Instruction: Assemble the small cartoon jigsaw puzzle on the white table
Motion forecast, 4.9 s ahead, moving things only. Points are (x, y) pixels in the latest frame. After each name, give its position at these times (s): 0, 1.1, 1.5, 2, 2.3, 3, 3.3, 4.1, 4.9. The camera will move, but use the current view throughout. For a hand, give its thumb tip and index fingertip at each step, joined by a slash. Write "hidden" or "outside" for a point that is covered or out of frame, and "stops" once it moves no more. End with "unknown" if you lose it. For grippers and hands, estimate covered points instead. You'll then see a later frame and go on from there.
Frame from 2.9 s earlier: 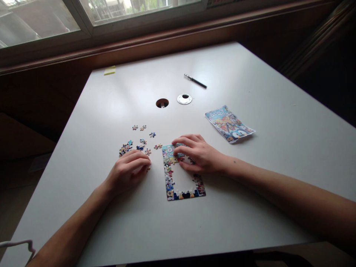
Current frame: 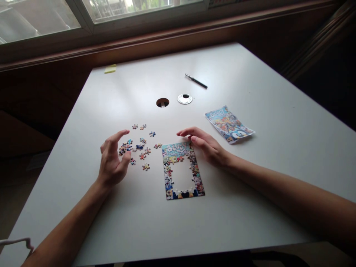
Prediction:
left hand: (129, 152)/(127, 131) (120, 151)/(117, 128) (119, 152)/(117, 128) (119, 150)/(118, 129) (119, 151)/(118, 130) (116, 148)/(117, 134) (117, 146)/(120, 136) (121, 145)/(122, 137) (122, 146)/(123, 135)
right hand: (192, 138)/(181, 136) (195, 131)/(185, 134) stops

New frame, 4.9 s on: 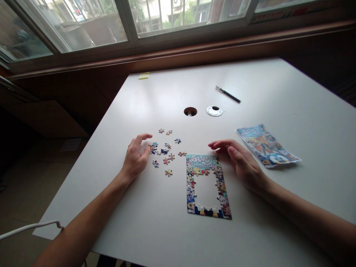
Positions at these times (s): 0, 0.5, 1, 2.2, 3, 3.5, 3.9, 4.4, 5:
left hand: (149, 147)/(152, 137) (149, 147)/(152, 137) (151, 147)/(156, 144) (140, 145)/(151, 141) (146, 156)/(156, 143) (143, 152)/(151, 146) (145, 146)/(151, 141) (143, 147)/(149, 150) (153, 152)/(149, 153)

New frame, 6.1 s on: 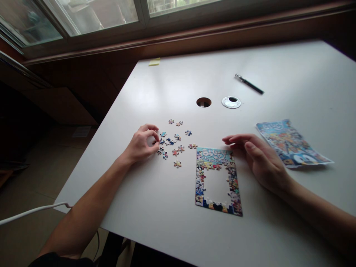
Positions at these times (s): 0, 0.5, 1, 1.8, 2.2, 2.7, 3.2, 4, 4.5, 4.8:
left hand: (157, 144)/(158, 143) (157, 137)/(159, 140) (158, 139)/(157, 142) (156, 144)/(158, 144) (155, 140)/(157, 142) (157, 139)/(161, 138) (157, 139)/(161, 139) (187, 168)/(198, 153) (185, 168)/(198, 152) (185, 167)/(197, 154)

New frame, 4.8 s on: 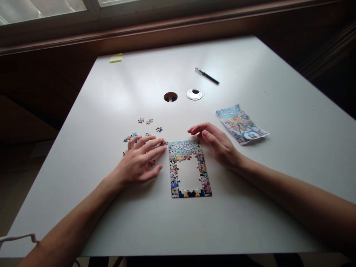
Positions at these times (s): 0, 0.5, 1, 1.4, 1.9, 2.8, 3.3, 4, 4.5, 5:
left hand: (158, 165)/(168, 149) (158, 164)/(167, 151) (158, 163)/(167, 151) (150, 155)/(157, 142) (136, 145)/(140, 143) (143, 158)/(148, 156) (151, 167)/(147, 163) (148, 162)/(150, 163) (149, 164)/(152, 162) (151, 162)/(151, 163)

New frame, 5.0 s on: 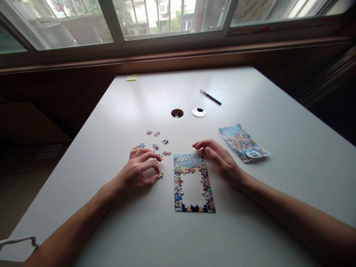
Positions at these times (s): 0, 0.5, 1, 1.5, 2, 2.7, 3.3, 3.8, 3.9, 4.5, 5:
yellowish jigsaw piece: (160, 175) (165, 176) (175, 176) (177, 176) (189, 172) (195, 172) stops
left hand: (157, 173)/(156, 174) (162, 174)/(161, 173) (170, 174)/(169, 174) (174, 174)/(173, 174) (168, 179)/(159, 179) (168, 182)/(157, 184) (168, 184)/(156, 185) (166, 187)/(155, 188) (166, 188)/(154, 188) (163, 186)/(150, 188) (163, 187)/(150, 188)
right hand: (207, 148)/(197, 148) (197, 163)/(195, 157) (184, 180)/(185, 172) (180, 178)/(181, 173) (189, 173)/(191, 170) (200, 174)/(201, 171) (203, 173)/(203, 170) (203, 174)/(202, 171) (204, 174)/(202, 171) (200, 168)/(200, 165) (200, 168)/(198, 165)

